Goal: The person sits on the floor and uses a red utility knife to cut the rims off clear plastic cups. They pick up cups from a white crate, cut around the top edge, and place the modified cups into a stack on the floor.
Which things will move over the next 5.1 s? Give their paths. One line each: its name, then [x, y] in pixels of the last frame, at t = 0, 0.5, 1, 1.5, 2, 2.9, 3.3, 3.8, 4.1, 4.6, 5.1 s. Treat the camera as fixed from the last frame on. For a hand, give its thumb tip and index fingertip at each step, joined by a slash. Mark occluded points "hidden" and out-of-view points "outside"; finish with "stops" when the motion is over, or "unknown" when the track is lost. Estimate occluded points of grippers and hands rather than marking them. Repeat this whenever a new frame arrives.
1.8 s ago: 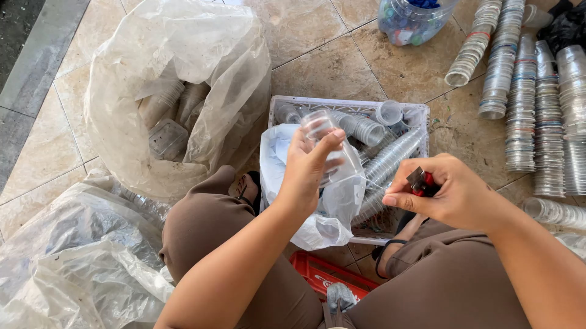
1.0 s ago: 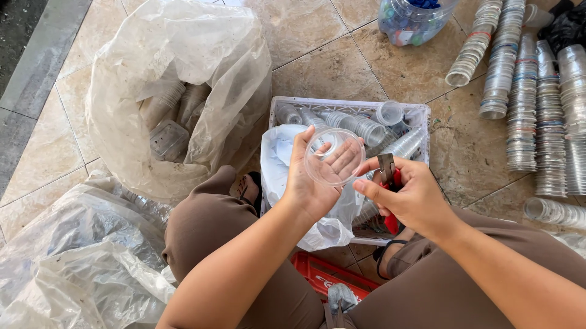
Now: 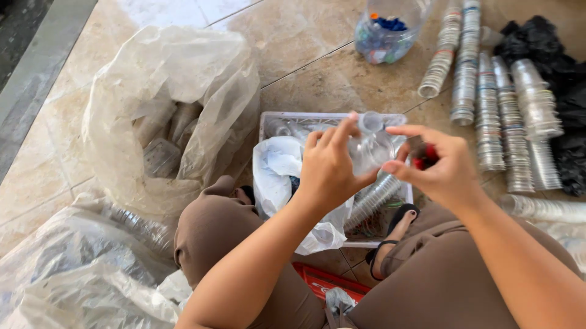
red utility knife: [423, 155] outside [518, 242] outside [474, 155] [434, 155] [425, 148] [413, 140] [402, 146] [402, 145] [396, 145]
clear plastic cup: [375, 152] outside [486, 239] [514, 225] stops
left hand: [378, 164]/[352, 115] [338, 149]/[338, 140] [314, 142]/[288, 102] [326, 169]/[329, 147] [368, 204]/[366, 201] [342, 183]/[337, 181] [339, 181]/[340, 184] [341, 183]/[334, 187] [343, 178]/[335, 181] [343, 182]/[343, 185] [339, 182]/[340, 182]
right hand: [386, 172]/[389, 133] outside [498, 238]/[516, 234] outside [449, 124]/[453, 117] [413, 135]/[412, 133] [405, 137]/[404, 136] [404, 146]/[401, 145] [397, 154]/[396, 150] [397, 152]/[395, 146] [391, 152]/[391, 149]

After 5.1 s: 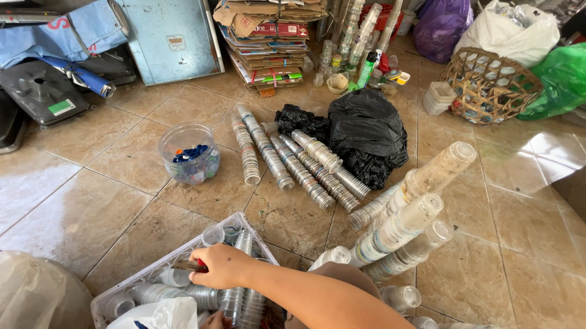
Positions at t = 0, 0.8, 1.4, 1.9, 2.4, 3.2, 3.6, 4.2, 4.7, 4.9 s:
red utility knife: [199, 266] [222, 254] [214, 268] [213, 264] [214, 269] [230, 290] [230, 286] [233, 284] [255, 267] [248, 270]
clear plastic cup: hidden [228, 315] [230, 302] [205, 304] [197, 298] [194, 304] [195, 301] [199, 298] [218, 272] [216, 277]
left hand: [218, 305]/[221, 303] [225, 318]/[223, 322] [221, 309]/[220, 313] [220, 307]/[209, 293] [175, 307]/[187, 292] [166, 305]/[187, 292] [179, 299]/[185, 291] [182, 296]/[187, 289] [197, 297]/[193, 279] [208, 294]/[201, 288]
right hand: [194, 277]/[199, 270] [222, 262]/[228, 258] [206, 285]/[224, 281] [214, 275]/[219, 272] [209, 285]/[204, 280] [204, 297]/[196, 287] [207, 295]/[197, 284] [209, 292]/[201, 283] [230, 268]/[226, 253] [225, 273]/[221, 258]

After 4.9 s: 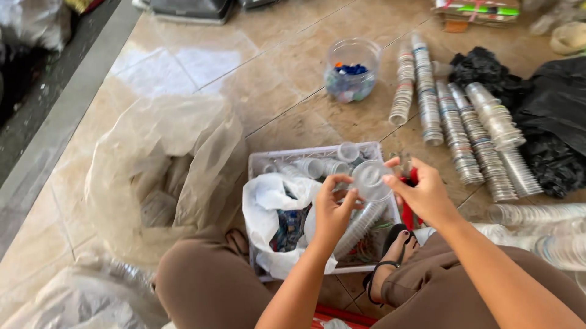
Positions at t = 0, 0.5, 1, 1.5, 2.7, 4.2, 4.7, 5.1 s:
red utility knife: [407, 187] [407, 190] [406, 195] [409, 187] [392, 199] [362, 192] [370, 185] [364, 193]
clear plastic cup: [371, 180] [365, 175] [363, 170] [362, 170] [336, 174] [309, 176] [286, 176] [308, 186]
left hand: [355, 190]/[351, 183] [345, 184]/[344, 182] [344, 182]/[340, 181] [344, 185]/[339, 183] [354, 193]/[345, 168] [332, 187]/[305, 164] [309, 182]/[282, 163] [322, 191]/[304, 169]
right hand: [385, 180]/[385, 166] [386, 180]/[391, 174] [386, 178]/[387, 178] [389, 178]/[390, 173] [376, 188]/[370, 183] [356, 193]/[356, 192] [366, 184]/[360, 191] [360, 191]/[352, 196]

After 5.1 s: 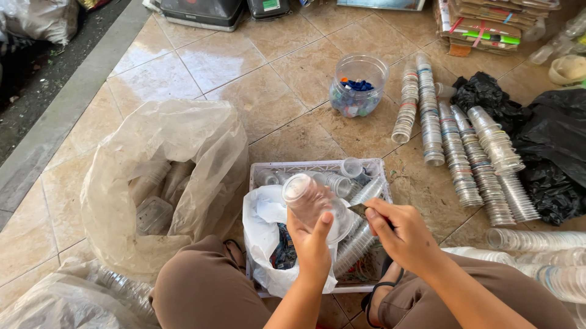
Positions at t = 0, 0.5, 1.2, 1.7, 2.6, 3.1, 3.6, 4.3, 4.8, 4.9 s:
red utility knife: [374, 217] [372, 220] [388, 219] [385, 217] [393, 199] [373, 210] [375, 211] [366, 204] stops
clear plastic cup: [316, 206] [320, 201] [328, 192] [342, 198] [380, 184] [364, 196] [360, 198] [337, 196] stops
left hand: [331, 213]/[312, 187] [328, 208]/[316, 180] [319, 197]/[333, 181] [325, 200]/[343, 191] [324, 206]/[298, 183] [350, 213]/[348, 210] [347, 220]/[346, 215] [343, 212]/[343, 209] stops
right hand: [370, 214]/[361, 218] [370, 212]/[364, 226] [361, 232]/[354, 205] [365, 220]/[362, 209] [383, 204]/[386, 188] [371, 217]/[368, 202] [373, 219]/[369, 208] [366, 212]/[364, 206] [362, 216]/[359, 197] [362, 216]/[360, 207]

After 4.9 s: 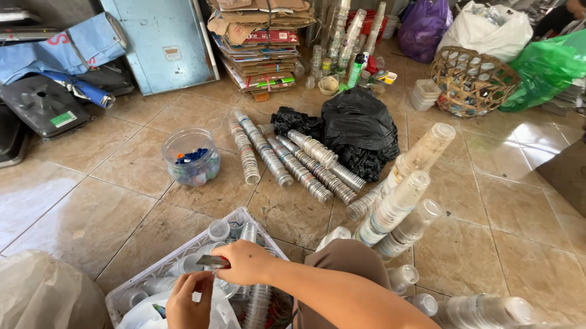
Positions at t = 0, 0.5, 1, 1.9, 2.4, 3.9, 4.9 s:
red utility knife: [220, 262] [220, 258] [214, 258] [257, 277] [251, 279] [251, 281] outside
clear plastic cup: [197, 268] [200, 273] [199, 270] [190, 253] [187, 256] [177, 266] hidden
left hand: [210, 281]/[210, 277] [207, 281]/[206, 279] [199, 281]/[196, 276] [189, 269]/[192, 269] [183, 267]/[186, 267] [183, 272]/[190, 272] [189, 285]/[190, 284]
right hand: [220, 273]/[218, 265] [214, 274]/[217, 259] [222, 263]/[224, 265] [227, 258]/[226, 267] [220, 257]/[224, 271] [217, 259]/[226, 275] [51, 193]/[58, 195]

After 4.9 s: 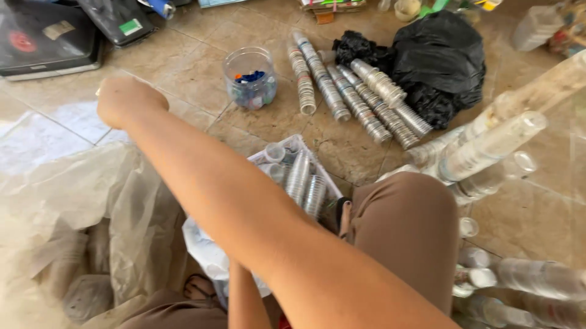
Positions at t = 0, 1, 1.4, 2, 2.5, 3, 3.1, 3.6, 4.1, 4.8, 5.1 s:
red utility knife: [284, 322] [258, 165] [262, 182] [298, 222] [301, 224] [300, 227] [297, 227] [302, 221] [302, 224] [298, 223] [295, 222]
clear plastic cup: hidden [235, 188] [227, 202] [216, 210] [216, 213] [211, 213] [211, 212] [212, 216] [214, 216] [212, 214] [217, 212]
left hand: [235, 210]/[236, 210] [229, 190]/[221, 190] [194, 196]/[219, 180] [203, 211]/[201, 189] [205, 211]/[202, 186] [208, 208]/[196, 189] [207, 207]/[198, 188] [202, 212]/[194, 187] [202, 210]/[197, 186] [201, 206]/[196, 188] [210, 203]/[202, 190]
right hand: [108, 101]/[114, 105] [244, 179]/[249, 176] [247, 192]/[250, 193] [265, 199]/[270, 216] [264, 202]/[270, 221] [261, 209]/[272, 227] [262, 208]/[271, 225] [271, 200]/[270, 220] [269, 203]/[265, 223] [264, 200]/[265, 222] [261, 199]/[268, 222]

